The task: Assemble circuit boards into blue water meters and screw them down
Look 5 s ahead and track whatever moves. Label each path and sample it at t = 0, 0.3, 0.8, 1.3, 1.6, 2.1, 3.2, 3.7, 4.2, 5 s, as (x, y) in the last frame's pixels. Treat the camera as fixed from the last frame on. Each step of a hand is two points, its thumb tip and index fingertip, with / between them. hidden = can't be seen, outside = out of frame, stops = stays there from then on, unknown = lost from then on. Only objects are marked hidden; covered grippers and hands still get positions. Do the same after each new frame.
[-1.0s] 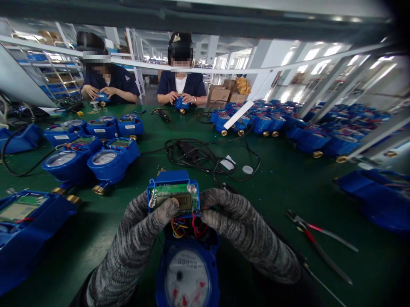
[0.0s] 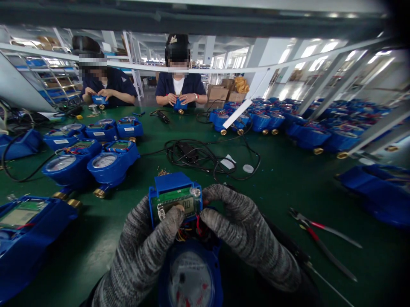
LCD circuit board in blue plastic holder: (175, 201) (184, 204) (176, 204) (177, 204) (175, 203) (175, 202) (171, 202) (170, 201) (176, 204) (177, 206)
left hand: (186, 206)/(182, 192) (190, 221)/(183, 201) (182, 202)/(185, 195) (183, 204)/(185, 193) (177, 200)/(177, 194) (176, 199)/(190, 188) unknown
right hand: (202, 209)/(199, 204) (203, 217)/(197, 201) (206, 213)/(203, 214) (211, 212)/(206, 212) (212, 211)/(206, 203) (203, 206)/(195, 195) (202, 222)/(199, 225) (204, 223)/(201, 229) (210, 220)/(203, 218) (209, 219)/(204, 218)

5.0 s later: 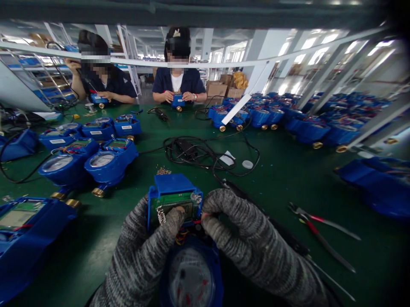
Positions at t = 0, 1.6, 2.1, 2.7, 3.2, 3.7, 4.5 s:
right hand: (208, 215)/(203, 215) (196, 203)/(199, 212) (200, 210)/(200, 197) (200, 219)/(193, 205) (204, 218)/(198, 203) (200, 220)/(195, 206) (203, 224)/(199, 212)

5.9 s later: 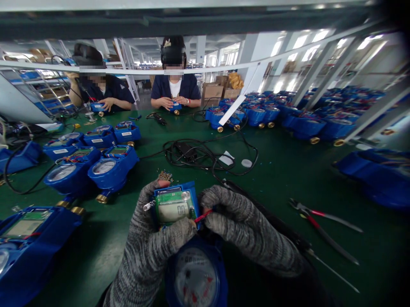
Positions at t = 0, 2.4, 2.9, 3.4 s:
LCD circuit board in blue plastic holder: (175, 206) (173, 207) (173, 212) (160, 206)
left hand: (199, 221)/(169, 184) (172, 204)/(190, 204) (163, 205)/(182, 206) (159, 208)/(171, 197)
right hand: (205, 216)/(206, 218) (208, 212)/(194, 199) (201, 209)/(188, 203) (185, 200)/(177, 197)

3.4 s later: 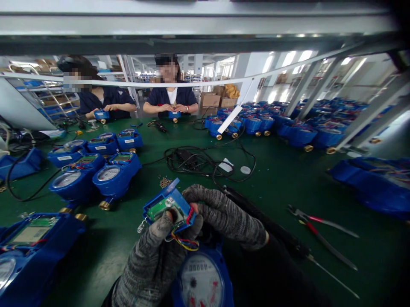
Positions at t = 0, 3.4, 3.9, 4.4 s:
LCD circuit board in blue plastic holder: (168, 211) (182, 229) (201, 207) (200, 206)
right hand: (191, 205)/(182, 202) (214, 236)/(208, 212) (222, 227)/(214, 210) (224, 231)/(212, 221)

